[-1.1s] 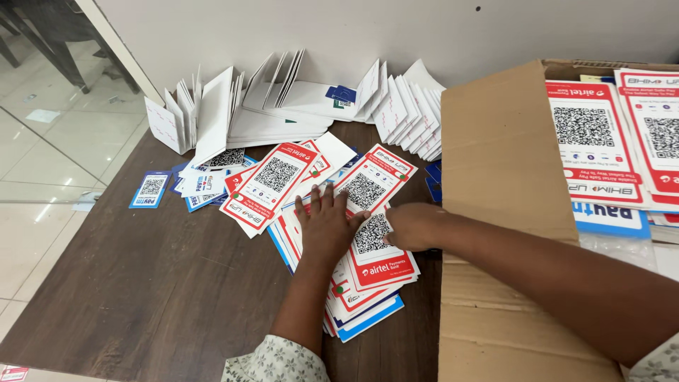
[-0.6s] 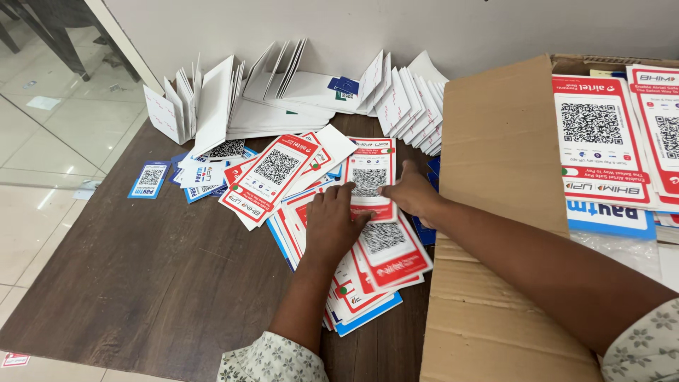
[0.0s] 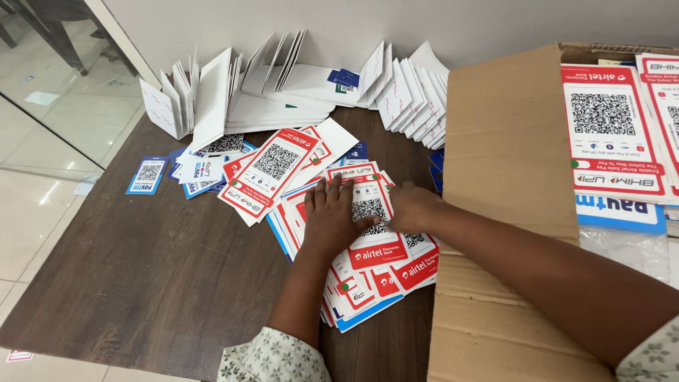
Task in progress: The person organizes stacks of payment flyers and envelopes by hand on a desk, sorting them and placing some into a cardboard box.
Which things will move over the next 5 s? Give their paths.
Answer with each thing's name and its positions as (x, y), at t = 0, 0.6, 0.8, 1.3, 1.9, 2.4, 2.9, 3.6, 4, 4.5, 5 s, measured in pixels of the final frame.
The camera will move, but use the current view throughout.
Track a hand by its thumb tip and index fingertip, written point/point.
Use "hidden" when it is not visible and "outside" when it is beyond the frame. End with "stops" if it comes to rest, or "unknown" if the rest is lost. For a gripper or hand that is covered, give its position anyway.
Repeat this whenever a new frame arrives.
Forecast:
bunch of red Airtel QR flyers: (368, 215) (370, 215) (370, 219) (350, 207) (366, 131) (348, 174) (444, 70) (605, 137) stops
bunch of red Airtel QR flyers: hidden hidden hidden (362, 258) (362, 258) (362, 258) (362, 258) (362, 258) (362, 258) (361, 248) (368, 232)
left hand: (375, 218)/(346, 179) (373, 209)/(344, 181) (365, 205)/(340, 178) (335, 184)/(309, 163) (339, 175)/(320, 149) (337, 178)/(333, 168) (318, 187)/(318, 154) (332, 179)/(327, 155) (340, 187)/(321, 169) (350, 255)/(324, 183) (360, 238)/(324, 169)
right hand: (387, 227)/(394, 197) (378, 229)/(398, 206) (375, 228)/(386, 214) (359, 208)/(364, 185) (378, 154)/(372, 137) (366, 180)/(359, 163) (468, 67)/(473, 40) (604, 135)/(639, 127) (492, 132)/(508, 93) (371, 227)/(378, 214) (369, 204)/(372, 187)

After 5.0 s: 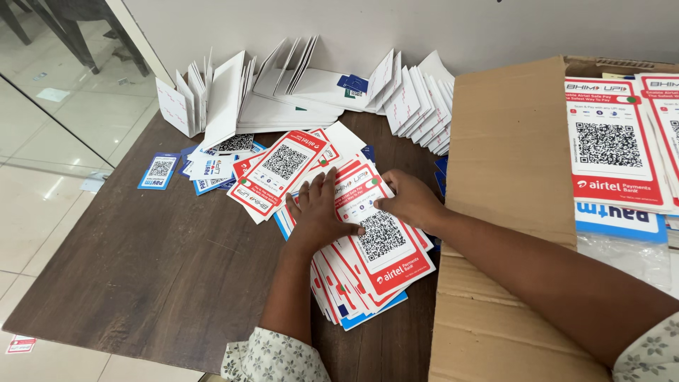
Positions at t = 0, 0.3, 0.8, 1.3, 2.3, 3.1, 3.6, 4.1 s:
bunch of red Airtel QR flyers: (377, 230) (375, 223) (376, 226) (377, 220) (368, 217) (368, 186) (369, 172) (365, 178)
left hand: (365, 239)/(332, 170) (357, 221)/(334, 168) (343, 198)/(330, 176) (336, 181)/(330, 177) (316, 171)/(303, 159) (301, 166)/(281, 147) (315, 176)/(321, 145) (338, 181)/(341, 168)
right hand: (376, 205)/(379, 189) (373, 210)/(377, 177) (375, 202)/(375, 176) (373, 205)/(377, 177) (362, 198)/(358, 190) (397, 152)/(400, 131) (383, 161)/(383, 139) (376, 176)/(370, 152)

